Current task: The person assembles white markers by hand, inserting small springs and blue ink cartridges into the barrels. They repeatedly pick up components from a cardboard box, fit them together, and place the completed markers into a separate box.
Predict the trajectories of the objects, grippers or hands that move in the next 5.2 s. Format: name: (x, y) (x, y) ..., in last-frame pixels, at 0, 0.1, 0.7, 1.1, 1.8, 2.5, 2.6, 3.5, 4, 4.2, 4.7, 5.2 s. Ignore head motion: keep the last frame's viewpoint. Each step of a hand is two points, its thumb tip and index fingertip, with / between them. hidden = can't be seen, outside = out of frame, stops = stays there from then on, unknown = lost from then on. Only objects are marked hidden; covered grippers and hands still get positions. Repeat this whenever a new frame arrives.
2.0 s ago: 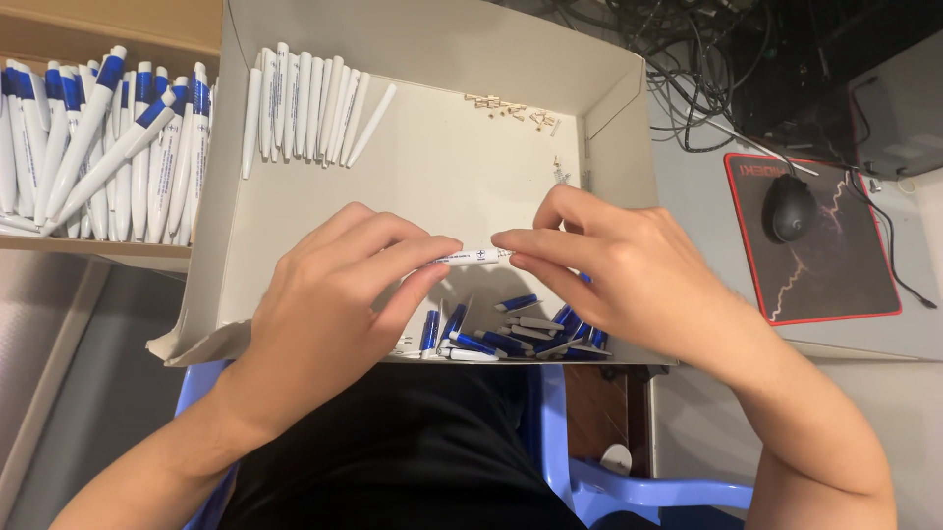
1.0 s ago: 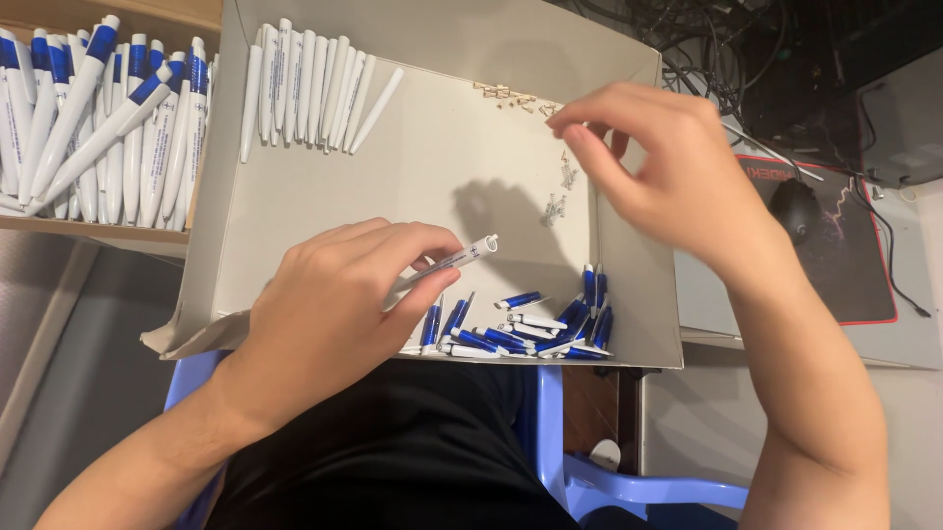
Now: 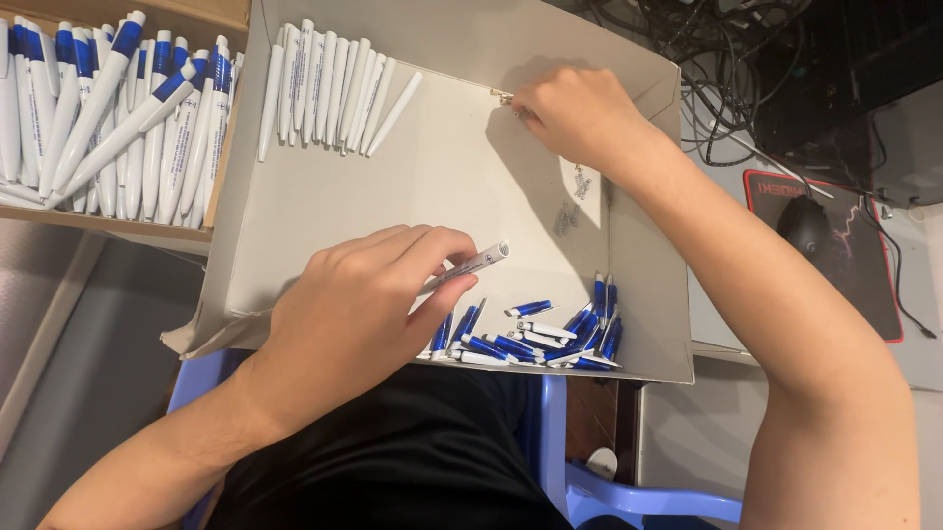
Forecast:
small gold pen insert: hidden hidden hidden hidden (520, 113) (516, 251) stops
blue pen top with white clip: (529, 308) (529, 308) (529, 308) (529, 308) (529, 308) (529, 308) (529, 308) (529, 308) (533, 308) (534, 308) (530, 307) (532, 271)
right hand: (531, 107)/(535, 118) (540, 109)/(542, 120) (542, 112)/(537, 125) (543, 114)/(535, 121) (534, 122)/(528, 120) (527, 253)/(523, 250) (525, 257)/(519, 252) (536, 304)/(534, 284) (533, 319)/(536, 303) (532, 330)/(540, 307) (532, 324)/(528, 305) (534, 289)/(532, 281)

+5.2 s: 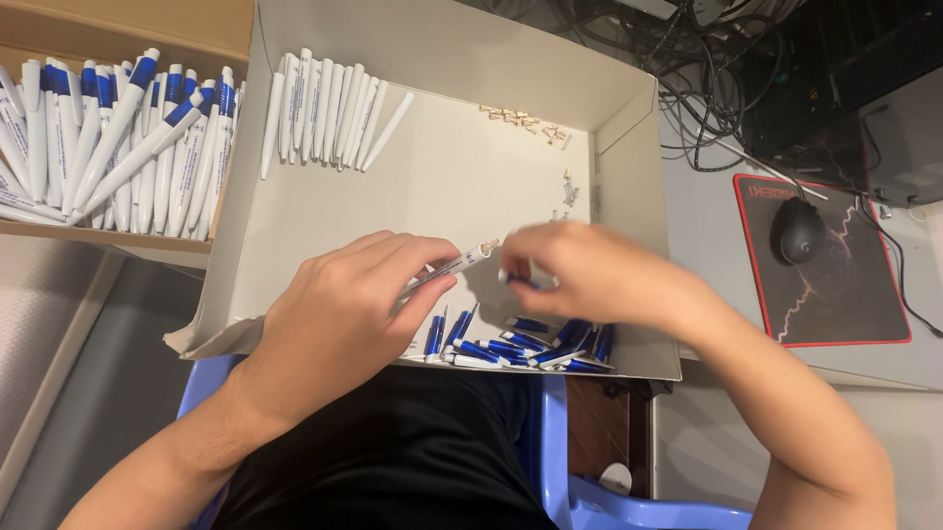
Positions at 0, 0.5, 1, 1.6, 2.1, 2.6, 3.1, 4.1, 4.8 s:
white pen barrel: (436, 274) (438, 273) (437, 275) (438, 274) (446, 253) (466, 262) (457, 257) (433, 261) (440, 270)
blue pen top with white clip: (519, 274) (550, 207) (530, 223) (521, 234) (542, 257) (569, 276) (560, 275) (538, 281) (536, 283)
left hand: (444, 276)/(449, 261) (448, 278)/(450, 261) (444, 274)/(451, 261) (443, 277)/(454, 259) (447, 268)/(452, 252) (451, 287)/(462, 270) (391, 280)/(482, 249) (461, 277)/(440, 274) (455, 290)/(463, 270)
right hand: (521, 291)/(519, 283) (566, 206)/(576, 193) (548, 218)/(558, 208) (543, 231)/(549, 219) (551, 267)/(563, 248) (568, 273)/(581, 274) (553, 273)/(574, 280) (532, 292)/(535, 274) (548, 273)/(539, 309)

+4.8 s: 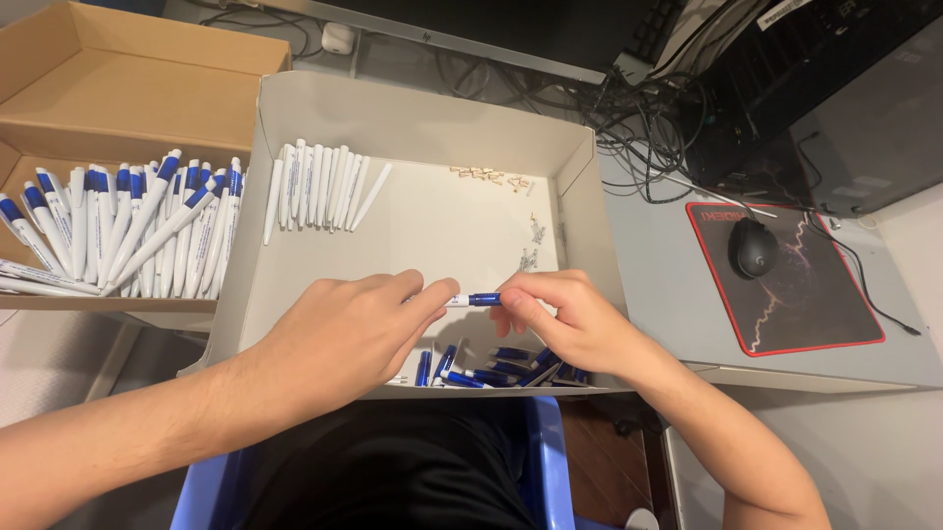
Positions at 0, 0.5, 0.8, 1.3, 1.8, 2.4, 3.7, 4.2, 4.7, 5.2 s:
blue pen top with white clip: (486, 299) (485, 300) (482, 303) (479, 301) (490, 303) (487, 307) (484, 311) (492, 315) (491, 309) (495, 318)
left hand: (430, 319)/(436, 301) (429, 317)/(427, 304) (437, 318)/(411, 319) (420, 311)/(401, 321) (433, 327)/(453, 299) (427, 323)/(429, 310) (435, 315)/(408, 325) (443, 332)/(447, 304) (442, 320)/(410, 318) (377, 326)/(462, 300)
right hand: (506, 295)/(504, 329) (496, 307)/(490, 302) (500, 302)/(494, 318) (494, 314)/(486, 300) (505, 298)/(504, 330) (495, 320)/(484, 311) (492, 331)/(481, 311) (496, 319)/(503, 337) (492, 331)/(485, 301) (501, 306)/(502, 312)

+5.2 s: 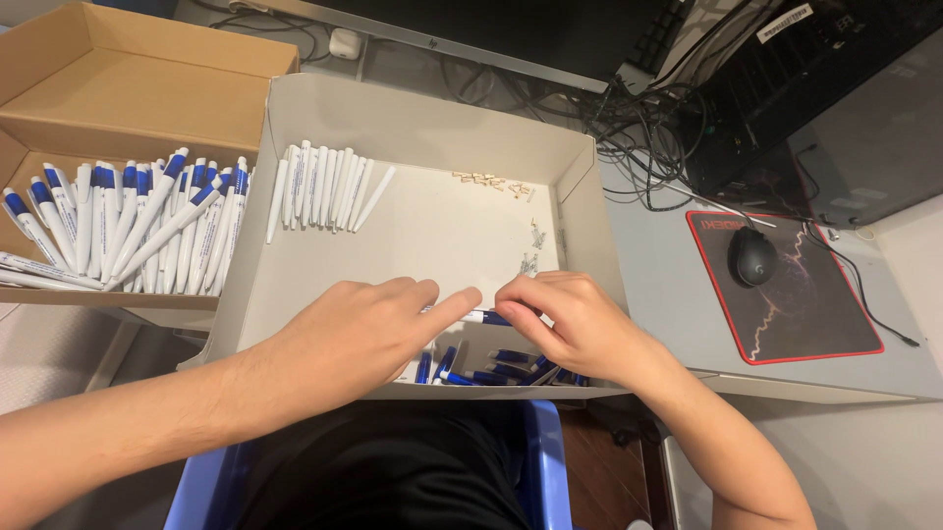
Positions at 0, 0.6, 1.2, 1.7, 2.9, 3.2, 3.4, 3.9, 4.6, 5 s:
white pen barrel: (427, 314) (425, 309) (414, 313) (199, 160) (144, 190) (142, 187) (145, 194) stops
blue pen top with white clip: (498, 318) (499, 309) (481, 317) (242, 122) (170, 148) stops
left hand: (379, 325)/(465, 301) (444, 326)/(433, 313) (434, 328)/(414, 306) (225, 163)/(199, 158) (170, 197)/(134, 160) (169, 191)/(136, 154) (186, 160)/(169, 126) (348, 340)/(352, 327) (342, 360)/(334, 357) (341, 360)/(335, 354)
right hand: (503, 307)/(504, 313) (498, 319)/(495, 313) (498, 347)/(490, 332) (521, 308)/(517, 310) (524, 323)/(525, 330) stops

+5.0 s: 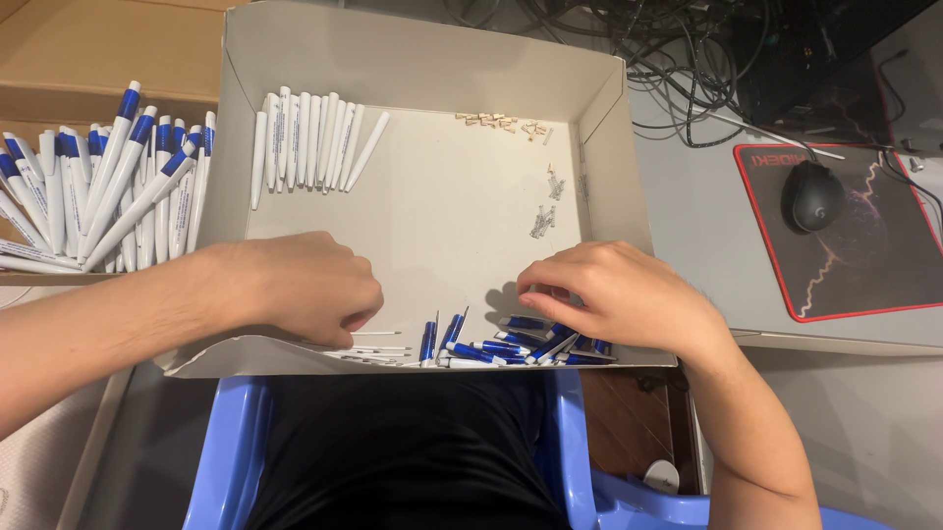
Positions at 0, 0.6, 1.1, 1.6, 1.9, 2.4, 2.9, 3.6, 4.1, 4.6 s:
thin white ink refill: (351, 333) (355, 299) (325, 310) (346, 284) (348, 288) (353, 300) (355, 298) (399, 176) (445, 191) (436, 199)
tangle of small silver springs: (544, 221) (536, 220) (530, 219) (530, 199) (530, 192) (525, 200) (518, 197) (486, 189) (480, 219) (486, 225)
left hand: (339, 336)/(333, 329) (334, 303)/(323, 304) (308, 319)/(297, 320) (315, 303)/(327, 298) (324, 298)/(335, 285) (330, 302)/(330, 304) (338, 301)/(333, 304) (417, 204)/(422, 192) (493, 243)/(490, 240) (474, 228)/(480, 249)
right hand: (531, 296)/(529, 300) (553, 217)/(538, 209) (548, 218)/(543, 228) (534, 189)/(533, 189) (541, 194)/(540, 190) (546, 194)/(535, 194) (529, 199)/(529, 198) (506, 197)/(501, 198) (498, 235)/(491, 234) (504, 220)/(499, 224)

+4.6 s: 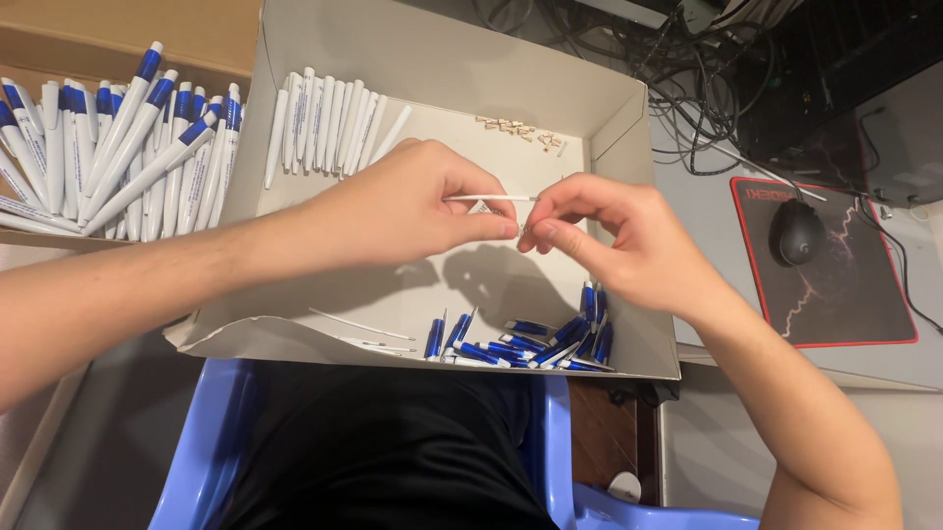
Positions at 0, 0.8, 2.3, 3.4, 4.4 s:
thin white ink refill: (477, 197) (471, 211) (474, 189) (461, 219) (479, 248)
left hand: (512, 230)/(512, 251) (492, 230)/(516, 254) (510, 244)/(506, 245) (459, 214)/(474, 230) (481, 251)/(480, 267)
right hand: (540, 225)/(533, 229) (534, 222)/(529, 230) (516, 239)/(516, 232) (533, 248)/(531, 270) (518, 261)/(516, 275)

